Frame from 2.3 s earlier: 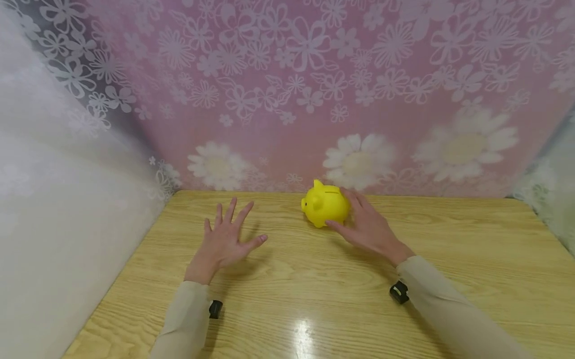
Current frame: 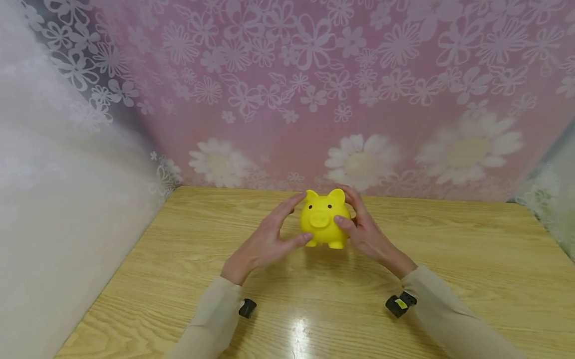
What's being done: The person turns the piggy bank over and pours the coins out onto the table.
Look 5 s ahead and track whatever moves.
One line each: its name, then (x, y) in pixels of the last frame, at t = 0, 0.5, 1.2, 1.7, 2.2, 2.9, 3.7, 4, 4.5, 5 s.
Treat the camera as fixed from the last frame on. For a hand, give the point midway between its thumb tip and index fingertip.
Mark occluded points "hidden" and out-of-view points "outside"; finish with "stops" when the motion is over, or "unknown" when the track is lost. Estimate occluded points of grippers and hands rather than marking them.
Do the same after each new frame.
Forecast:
yellow piggy bank: (325, 219) (327, 225) (338, 231) (338, 236) (330, 232) (336, 228) (342, 231) (341, 232) (342, 235) (339, 237)
black round plug: hidden (327, 248) (342, 253) (340, 255) (332, 247) (337, 234) (344, 237) (344, 239) (343, 244) (341, 244)
left hand: (314, 214) (320, 212) (340, 226) (343, 228) (333, 218) (335, 204) (344, 207) (346, 208) (348, 212) (345, 213)
right hand: (341, 200) (348, 201) (360, 203) (359, 206) (364, 206) (350, 232) (350, 239) (349, 240) (349, 244) (347, 246)

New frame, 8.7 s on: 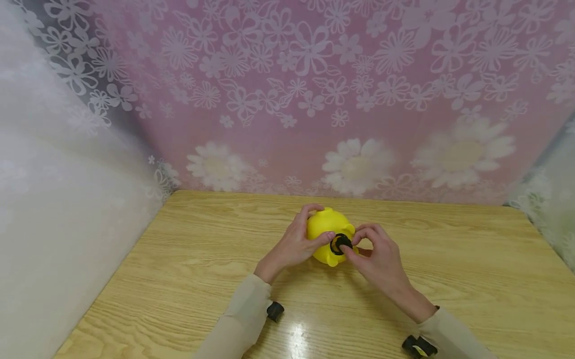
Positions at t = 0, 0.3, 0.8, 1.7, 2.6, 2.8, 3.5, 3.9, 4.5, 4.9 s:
yellow piggy bank: (330, 235) (330, 235) (329, 235) (329, 234) (338, 238) (340, 240) (339, 241) (338, 242) (343, 245) (344, 246)
black round plug: (342, 243) (347, 242) (351, 244) (376, 241) (411, 239) (418, 240) (426, 246) stops
left hand: (335, 220) (334, 220) (333, 220) (332, 216) (340, 216) (342, 217) (342, 219) (341, 219) (347, 222) (348, 224)
right hand: (354, 248) (356, 243) (359, 243) (385, 240) (419, 237) (424, 238) (432, 245) (432, 244) (392, 229) (373, 232)

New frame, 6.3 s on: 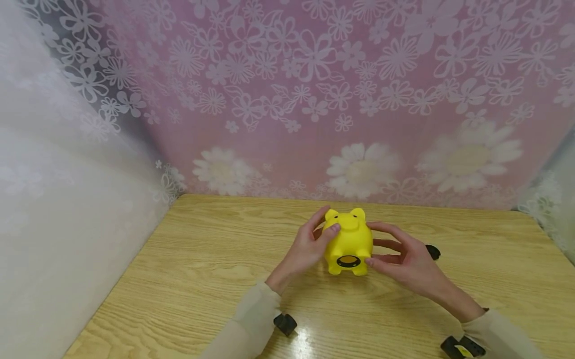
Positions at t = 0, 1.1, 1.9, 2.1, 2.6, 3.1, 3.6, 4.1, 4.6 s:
yellow piggy bank: (348, 241) (345, 237) (349, 240) (350, 239) (349, 219) (348, 222) (346, 227) (347, 237) (346, 243)
left hand: (340, 214) (340, 218) (346, 226) (347, 226) (344, 235) (343, 238) (343, 232) (343, 214) (343, 217)
right hand: (373, 242) (369, 239) (369, 228) (368, 228) (369, 238) (368, 241) (367, 233) (365, 217) (364, 219)

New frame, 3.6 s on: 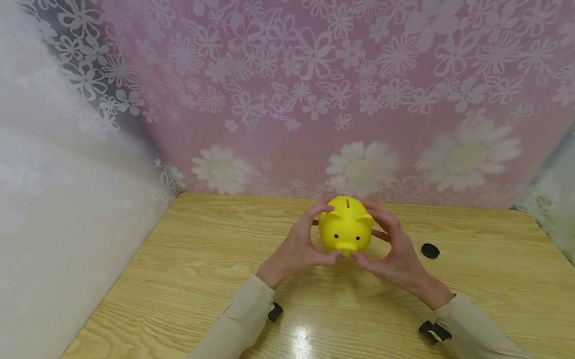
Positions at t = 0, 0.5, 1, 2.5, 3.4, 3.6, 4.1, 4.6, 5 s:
yellow piggy bank: (346, 225) (346, 236) (345, 241) (347, 217) (346, 218) (346, 218) (346, 222) (345, 228) (343, 234)
left hand: (343, 231) (343, 213) (343, 216) (345, 233) (342, 238) (342, 238) (342, 236) (341, 228) (341, 218)
right hand: (367, 232) (365, 216) (364, 218) (362, 231) (364, 238) (363, 238) (364, 237) (361, 231) (361, 221)

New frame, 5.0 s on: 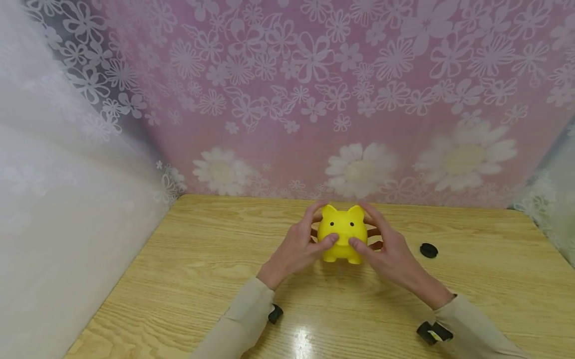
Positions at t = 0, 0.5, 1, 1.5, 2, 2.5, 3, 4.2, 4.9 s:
yellow piggy bank: (342, 233) (344, 237) (345, 240) (345, 244) (344, 243) (345, 236) (342, 225) (342, 216) (342, 216)
left hand: (340, 217) (340, 215) (341, 217) (340, 219) (339, 219) (340, 221) (339, 229) (338, 237) (338, 238)
right hand: (360, 221) (362, 218) (362, 219) (361, 221) (360, 222) (361, 222) (358, 232) (360, 241) (360, 241)

